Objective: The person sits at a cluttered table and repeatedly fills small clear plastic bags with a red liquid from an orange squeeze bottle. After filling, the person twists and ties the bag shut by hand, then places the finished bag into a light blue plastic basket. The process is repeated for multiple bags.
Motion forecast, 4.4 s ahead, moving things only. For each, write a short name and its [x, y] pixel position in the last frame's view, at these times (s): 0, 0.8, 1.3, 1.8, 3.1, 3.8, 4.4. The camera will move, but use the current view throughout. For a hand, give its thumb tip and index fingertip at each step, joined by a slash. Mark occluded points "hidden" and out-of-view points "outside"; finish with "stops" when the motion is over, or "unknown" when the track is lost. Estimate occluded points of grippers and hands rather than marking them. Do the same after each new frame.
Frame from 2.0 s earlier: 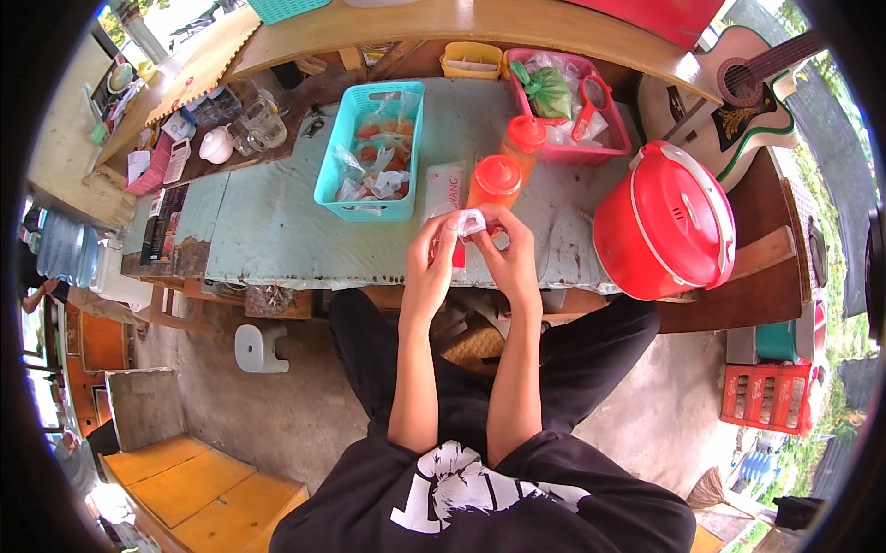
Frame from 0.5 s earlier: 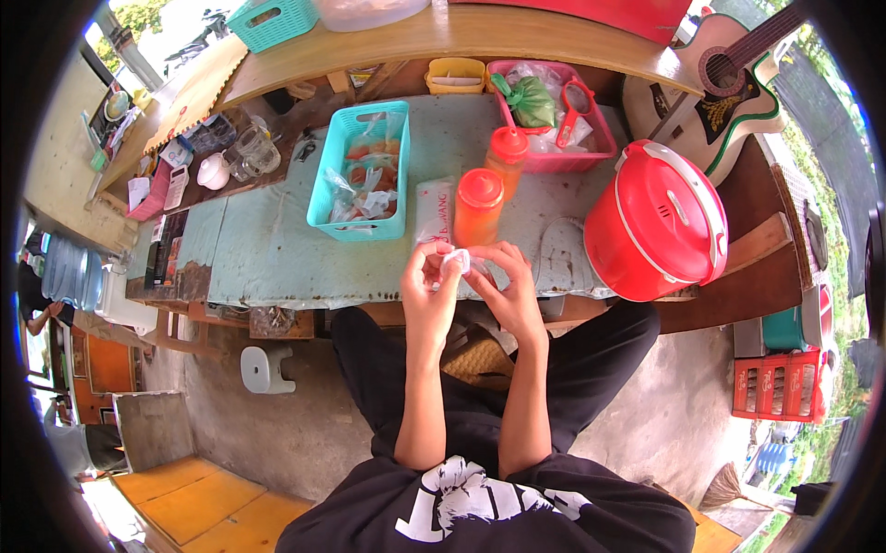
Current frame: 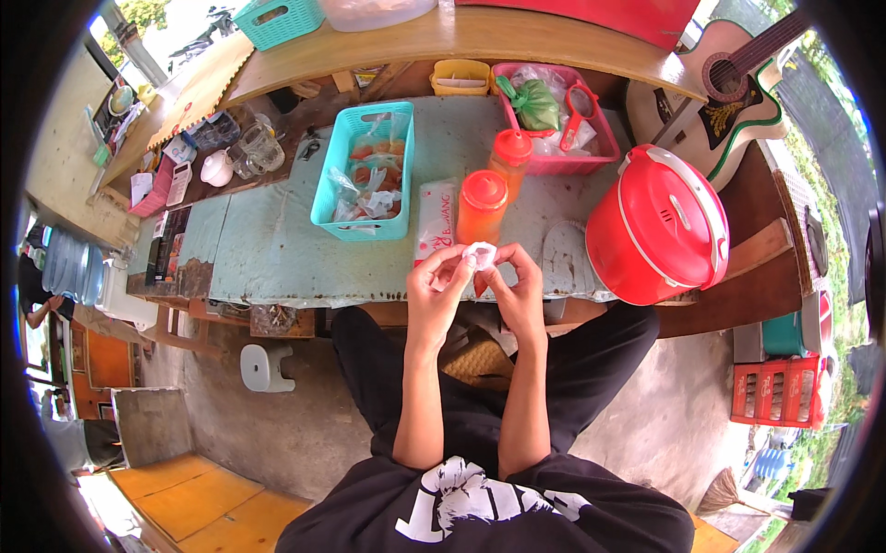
small clear plastic bag of red sauce: [479, 260] [485, 252] [480, 267] [487, 274] [476, 276] [477, 260] [503, 245]
left hand: [470, 260]/[468, 247] [482, 271]/[472, 245] [459, 264]/[456, 250] [479, 280]/[490, 261] [459, 276]/[456, 269] [468, 266]/[462, 253] [456, 268]/[442, 246]
right hand: [480, 268]/[482, 261] [492, 266]/[497, 253] [485, 271]/[483, 263] [496, 265]/[493, 256] [495, 279]/[490, 270] [484, 261]/[485, 241] [501, 252]/[509, 251]

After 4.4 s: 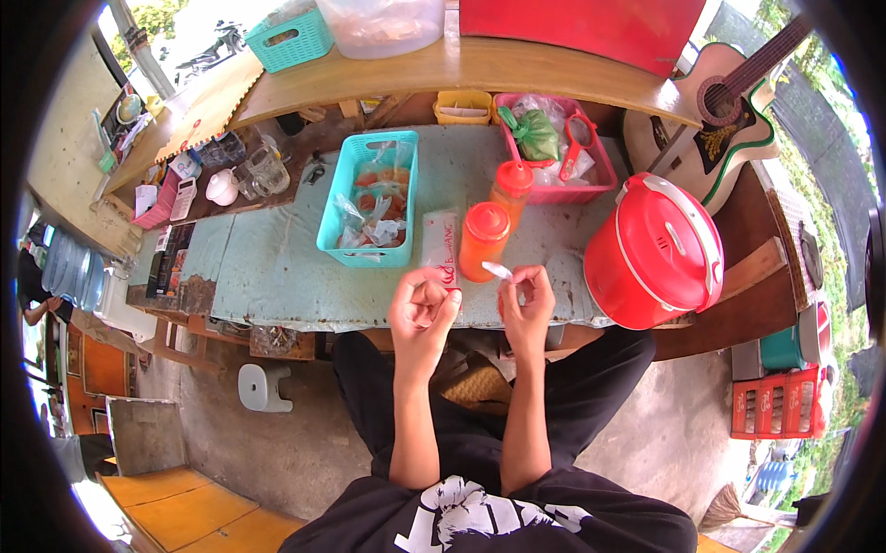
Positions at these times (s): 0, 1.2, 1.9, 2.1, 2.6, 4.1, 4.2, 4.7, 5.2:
small clear plastic bag of red sauce: [504, 274] [464, 280] [464, 290] [462, 286] [463, 281] [459, 291] [459, 293] [451, 289] [461, 288]
left hand: [459, 296]/[445, 275] [454, 288]/[443, 278] [456, 294]/[448, 282] [451, 290]/[446, 275] [447, 285]/[440, 276] [431, 282]/[442, 277] [434, 281]/[449, 280] [425, 282]/[436, 282] [436, 293]/[439, 284]
right hand: [502, 280]/[510, 280] [475, 295]/[475, 287] [475, 295]/[470, 294] [474, 290]/[475, 288] [465, 288]/[465, 284] [476, 289]/[474, 286] [477, 288]/[473, 289] [472, 285]/[472, 299] [469, 295]/[480, 285]

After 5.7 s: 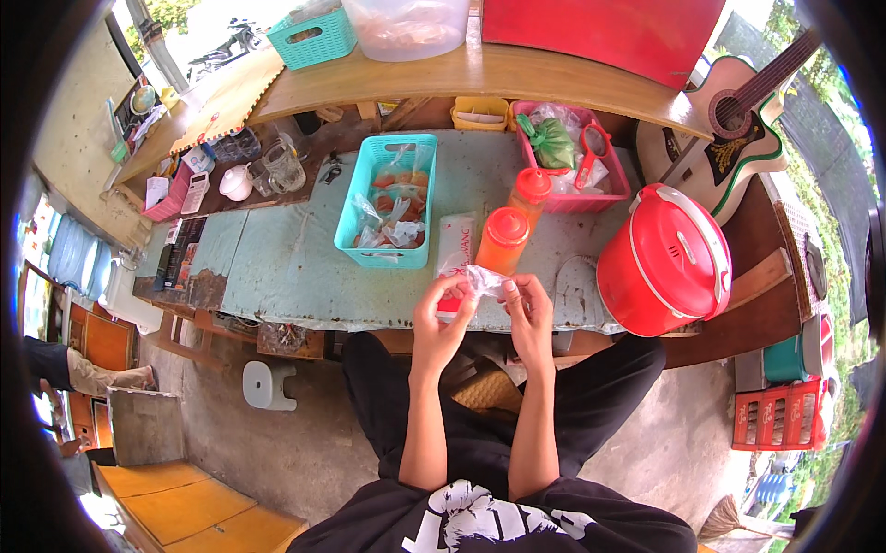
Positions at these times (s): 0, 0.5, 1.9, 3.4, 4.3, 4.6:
small clear plastic bag of red sauce: [486, 283] [473, 275] [494, 293] [513, 298] [515, 200] [506, 193]
left hand: [469, 294]/[465, 283] [474, 290]/[467, 280] [474, 287]/[472, 279] [525, 292]/[505, 277] [494, 177]/[496, 162] [489, 158]/[482, 144]
right hand: [506, 282]/[505, 287] [490, 289]/[493, 291] [516, 277]/[507, 291] [526, 284]/[520, 262] [545, 177]/[544, 165] [525, 169]/[521, 164]

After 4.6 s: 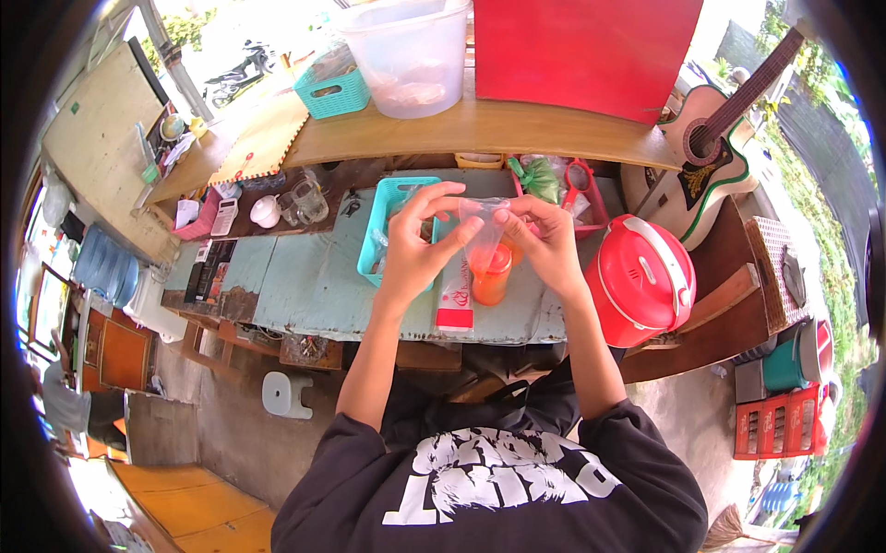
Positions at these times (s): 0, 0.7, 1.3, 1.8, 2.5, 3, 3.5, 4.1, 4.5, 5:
small clear plastic bag of red sauce: [483, 238] [439, 255] [430, 258] [445, 268] [434, 279] [438, 283] [431, 273] [443, 275] [447, 272] [450, 270]
left hand: [469, 214]/[465, 203] [427, 229]/[422, 229] [424, 238]/[425, 230] [442, 246]/[441, 231] [437, 249]/[446, 239] [435, 237]/[454, 240] [415, 224]/[443, 237] [421, 210]/[424, 247] [425, 191]/[424, 230] [433, 191]/[431, 228]
right hand: [498, 219]/[496, 214] [442, 232]/[447, 226] [429, 255]/[431, 236] [444, 250]/[443, 240] [437, 256]/[427, 249] [438, 255]/[428, 252] [431, 257]/[431, 270] [440, 267]/[436, 276] [449, 264]/[445, 279] [449, 265]/[445, 274]

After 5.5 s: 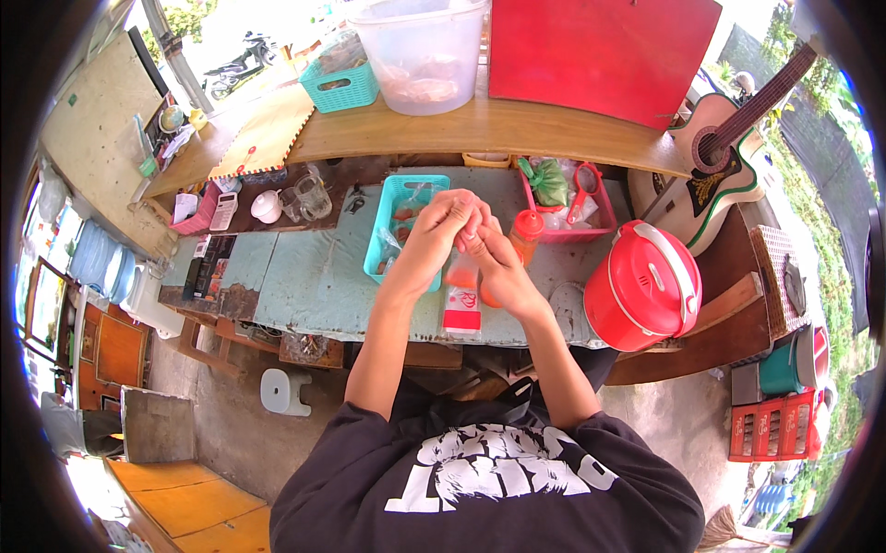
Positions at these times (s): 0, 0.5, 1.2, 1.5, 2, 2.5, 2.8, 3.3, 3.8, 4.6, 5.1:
small clear plastic bag of red sauce: [462, 265] [465, 258] [471, 243] [472, 246] [474, 236] [464, 239] [494, 206] [479, 223] [481, 219] [487, 223] [486, 230]
left hand: [467, 191]/[475, 228] [440, 170]/[452, 196] [473, 217]/[483, 237] [461, 199]/[468, 232] [466, 198]/[485, 214] [457, 201]/[469, 220] [462, 256]/[463, 231] [454, 261]/[460, 231] [468, 258]/[467, 248] [472, 265]/[469, 261] [474, 273]/[453, 252]
right hand: [461, 237]/[450, 241] [472, 244]/[452, 254] [477, 244]/[463, 248] [473, 247]/[468, 267] [478, 236]/[467, 255] [471, 237]/[453, 248] [508, 200]/[490, 217] [489, 210]/[480, 229] [490, 209]/[479, 236] [492, 210]/[478, 229] [496, 209]/[479, 225]

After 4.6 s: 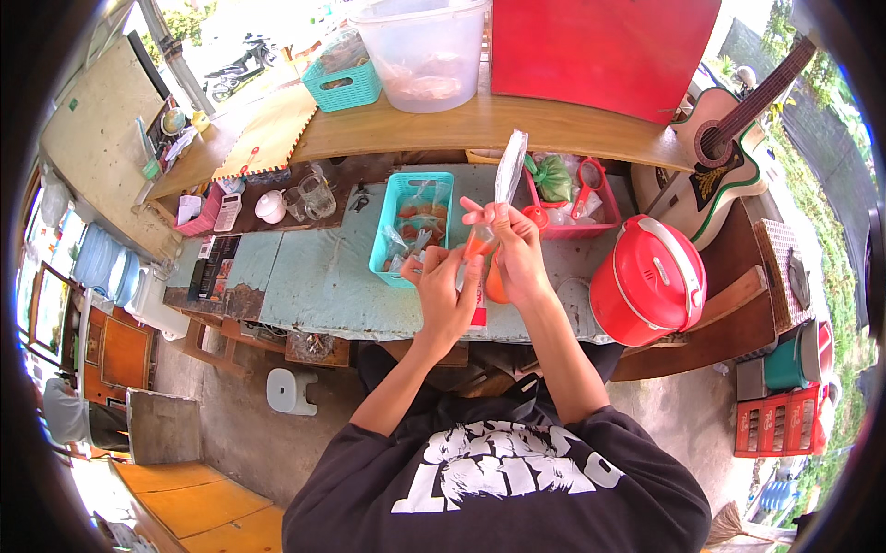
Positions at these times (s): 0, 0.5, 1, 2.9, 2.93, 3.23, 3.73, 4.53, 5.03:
small clear plastic bag of red sauce: [491, 218] [491, 225] [492, 228] [476, 250] [473, 250] [473, 281] [480, 296] [496, 274] [485, 276]
left hand: [478, 261]/[474, 257] [479, 268]/[458, 248] [455, 250]/[471, 245] [473, 297]/[495, 277] [472, 297]/[496, 280] [467, 301]/[489, 286] [463, 296]/[470, 289] [468, 285]/[489, 271] [472, 273]/[467, 274]
right hand: [497, 206]/[483, 225] [500, 204]/[483, 221] [495, 214]/[476, 223] [481, 256]/[473, 263] [478, 262]/[471, 270] [479, 290]/[474, 296] [473, 297]/[476, 306] [494, 268]/[492, 275] [488, 275]/[492, 269]

